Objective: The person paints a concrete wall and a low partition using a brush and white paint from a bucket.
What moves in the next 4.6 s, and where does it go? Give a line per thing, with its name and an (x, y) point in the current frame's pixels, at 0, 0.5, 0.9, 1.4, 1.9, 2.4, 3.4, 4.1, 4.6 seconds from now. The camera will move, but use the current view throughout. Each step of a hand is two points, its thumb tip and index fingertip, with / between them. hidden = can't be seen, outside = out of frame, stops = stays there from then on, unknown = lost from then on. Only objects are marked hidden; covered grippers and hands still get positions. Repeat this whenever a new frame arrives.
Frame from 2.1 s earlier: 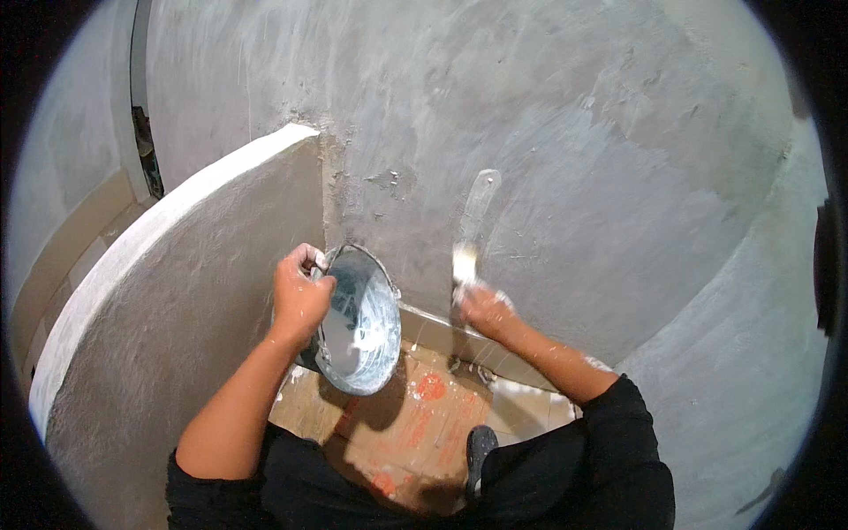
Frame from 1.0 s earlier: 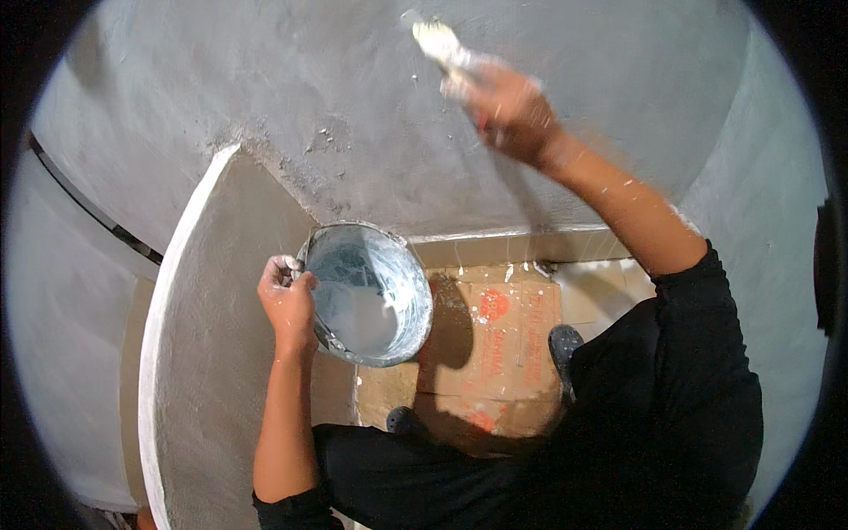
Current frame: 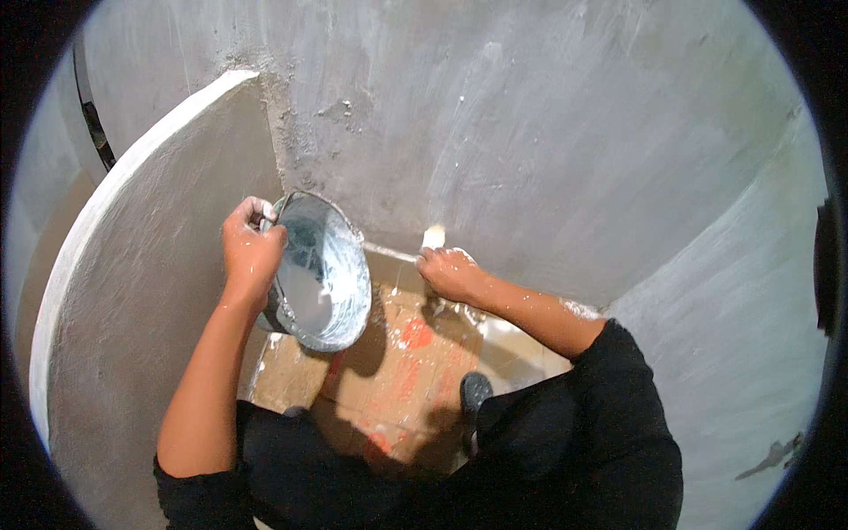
paint-stained bucket: (315, 272) (312, 275) (310, 280) (317, 274) (321, 273) (316, 281) (324, 260) (323, 238) (337, 224)
paintbrush with red-tipped handle: (432, 245) (429, 226) (477, 110) (419, 201) (407, 248) (406, 187) (346, 287) (352, 230) (390, 188)
left hand: (277, 233)/(273, 224) (284, 234)/(279, 227) (276, 243)/(271, 234) (275, 234)/(271, 227) (278, 236)/(273, 225) (283, 238)/(278, 232) (295, 220)/(278, 219) (285, 204)/(274, 210) (292, 193)/(284, 196)
right hand: (429, 269)/(427, 261) (427, 261)/(423, 252) (476, 144)/(473, 124) (421, 221)/(416, 217) (400, 281)/(402, 273) (411, 231)/(401, 219) (377, 314)/(356, 306) (369, 243)/(358, 231) (437, 182)/(428, 178)

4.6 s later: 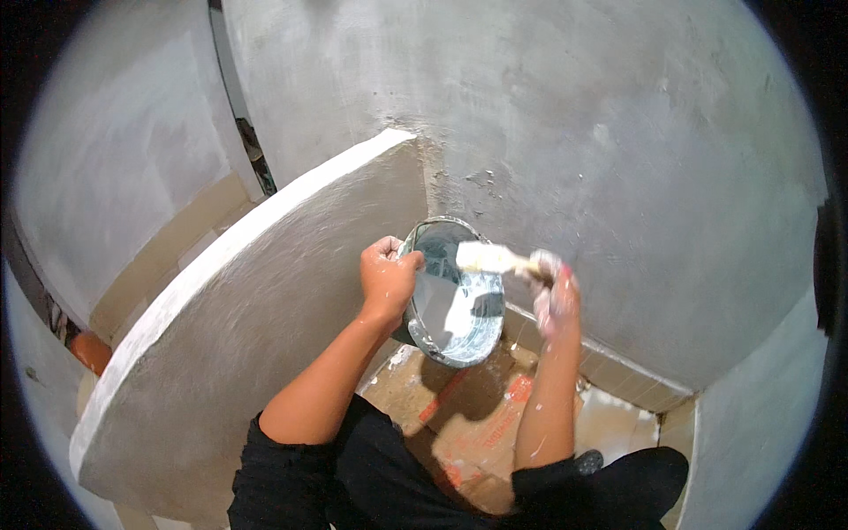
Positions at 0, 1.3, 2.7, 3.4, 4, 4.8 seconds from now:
paint-stained bucket: (452, 291) (445, 298) (443, 304) (440, 306) (438, 309) (451, 309)
paintbrush with red-tipped handle: (506, 261) (558, 314) (544, 267) (568, 296) (601, 313) (563, 229)
left hand: (418, 259)/(411, 261) (408, 263)/(404, 266) (408, 265)/(404, 268) (407, 265)/(404, 268) (405, 270)/(400, 272) (419, 273)/(415, 275)
right hand: (548, 261)/(542, 255) (549, 314)/(551, 311) (537, 287)/(540, 277) (557, 314)/(559, 306) (594, 317)/(596, 315) (556, 251)/(556, 244)

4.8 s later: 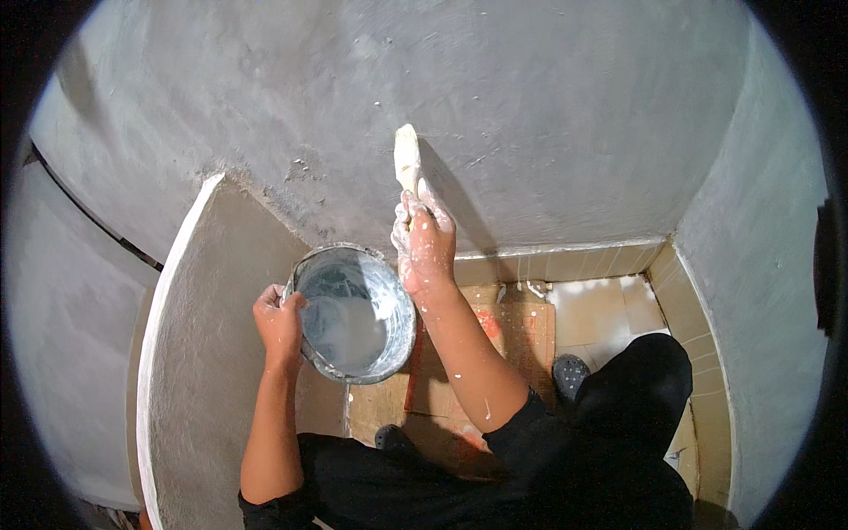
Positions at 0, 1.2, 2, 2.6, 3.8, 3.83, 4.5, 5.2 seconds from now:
paint-stained bucket: (350, 313) (339, 322) (341, 322) (338, 326) (331, 326) (330, 325) (330, 334) (326, 346)
paintbrush with red-tipped handle: (408, 167) (449, 246) (413, 225) (430, 250) (456, 279) (459, 278) (449, 288) (434, 277)
left hand: (300, 299)/(297, 304) (290, 307)/(286, 311) (290, 307)/(287, 310) (287, 310)/(283, 314) (282, 313)/(278, 318) (282, 312)/(279, 317) (283, 316)/(280, 323) (281, 330)/(277, 333)
right hand: (412, 195)/(411, 186) (443, 252)/(443, 252) (413, 237)/(413, 229) (428, 251)/(425, 247) (453, 280)/(447, 285) (450, 277)/(445, 281) (444, 296)/(440, 297) (429, 289)/(428, 285)

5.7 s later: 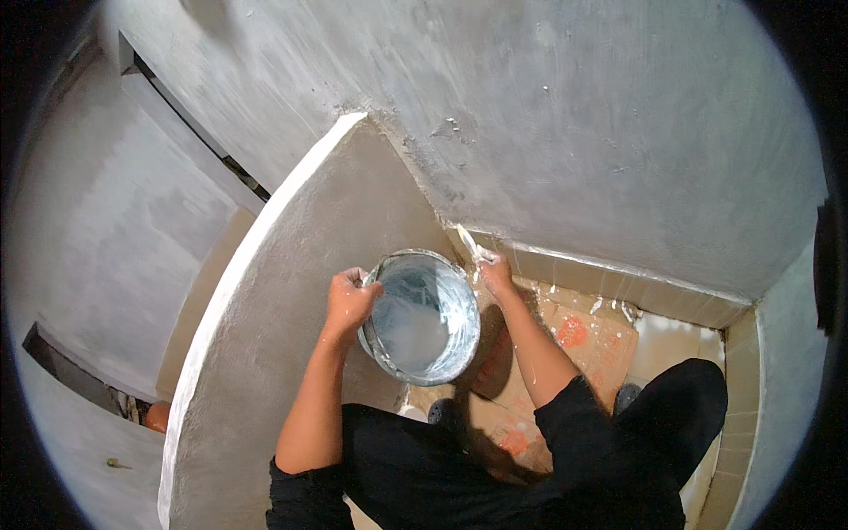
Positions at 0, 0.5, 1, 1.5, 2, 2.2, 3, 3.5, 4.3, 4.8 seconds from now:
paint-stained bucket: (419, 317) (416, 314) (419, 300) (426, 285) (452, 296) (455, 296) (448, 298) (433, 294) (395, 300) (407, 302)
paintbrush with red-tipped handle: (472, 246) (589, 260) (473, 283) (455, 294) (469, 276) (469, 284) (463, 276) (449, 291) (412, 99) (455, 147)
left hand: (379, 290)/(375, 292) (377, 288)/(369, 293) (378, 279)/(373, 282) (385, 270)/(380, 272) (414, 279)/(406, 279) (416, 278)/(408, 278) (406, 276)/(400, 277) (389, 275)/(383, 280) (369, 278)/(359, 283) (378, 272)/(374, 280)
right hand: (480, 259)/(482, 253) (576, 274)/(588, 267) (494, 303)/(488, 287) (480, 310)/(475, 296) (477, 294)/(478, 282) (485, 303)/(481, 293) (472, 293)/(475, 283) (465, 312)/(464, 296) (429, 103)/(428, 106) (478, 183)/(462, 169)

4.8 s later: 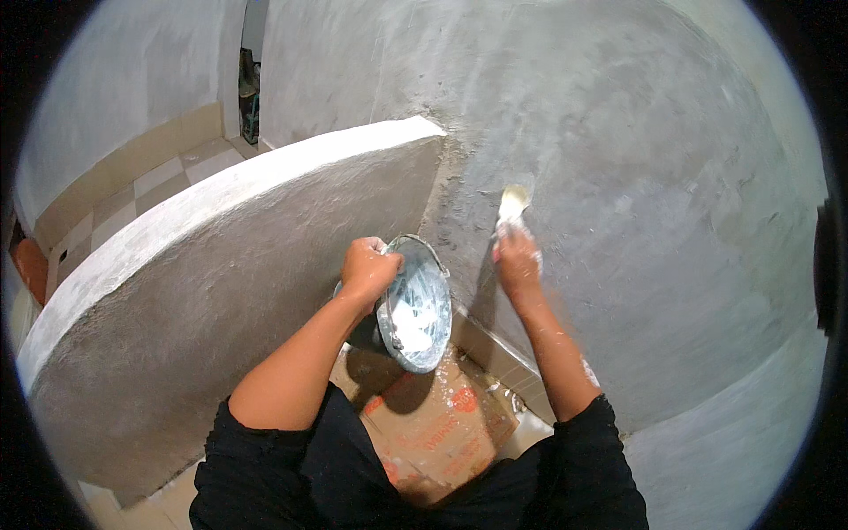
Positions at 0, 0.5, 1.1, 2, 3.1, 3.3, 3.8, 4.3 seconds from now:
paint-stained bucket: (405, 305) (408, 305) (406, 306) (403, 309) (407, 307) (429, 306) stops
paintbrush with red-tipped handle: (510, 215) (546, 186) (541, 177) (455, 209) (487, 274) (549, 214) (559, 223) (568, 232)
left hand: (396, 264)/(388, 268) (394, 268)/(384, 267) (387, 267)/(381, 269) (398, 273)/(388, 274) (408, 264)/(399, 266) (422, 265)/(411, 268) (417, 263)/(408, 265) (413, 259)/(403, 264)
right hand: (505, 250)/(502, 232) (534, 221)/(536, 208) (527, 216)/(525, 199) (454, 231)/(450, 228) (496, 285)/(493, 280) (560, 231)/(557, 223) (510, 295)/(508, 294) (554, 268)/(557, 262)

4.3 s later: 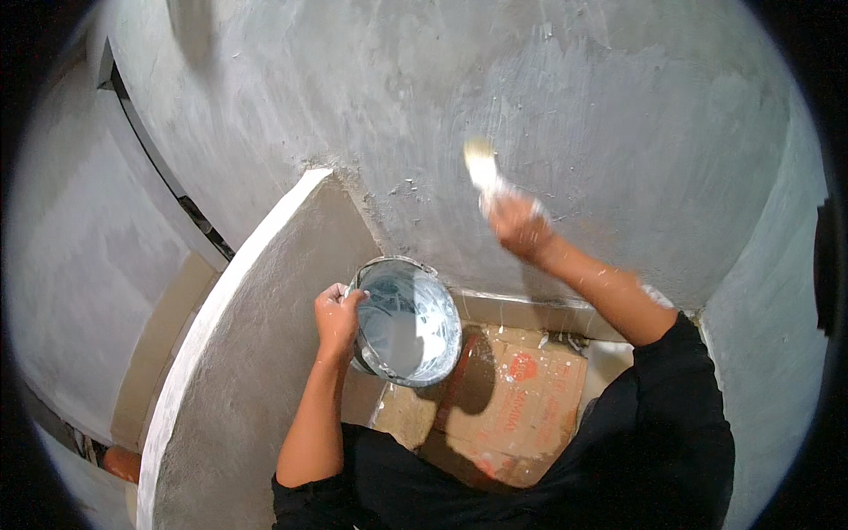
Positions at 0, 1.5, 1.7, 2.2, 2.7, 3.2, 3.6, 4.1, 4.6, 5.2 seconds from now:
paint-stained bucket: (403, 322) (393, 334) (386, 338) (390, 326) stops
paintbrush with red-tipped handle: (486, 175) (447, 304) (440, 288) (440, 247) (450, 188) (473, 145) (467, 69) (452, 149) (451, 212) (448, 218)
left hand: (363, 295)/(356, 304) (369, 294)/(362, 305) (364, 296)/(357, 306) (363, 295)/(357, 305) (367, 291)/(357, 300) (361, 293)/(355, 303) (372, 292)/(366, 302) (376, 291)/(369, 299) stops
right hand: (497, 217)/(496, 209) (449, 296)/(450, 295) (447, 275)/(444, 275) (451, 244)/(447, 243) (465, 220)/(459, 213) (491, 179)/(487, 175) (488, 81)/(481, 76) (474, 153)/(465, 144) (470, 230)/(465, 226) (464, 224)/(458, 221)

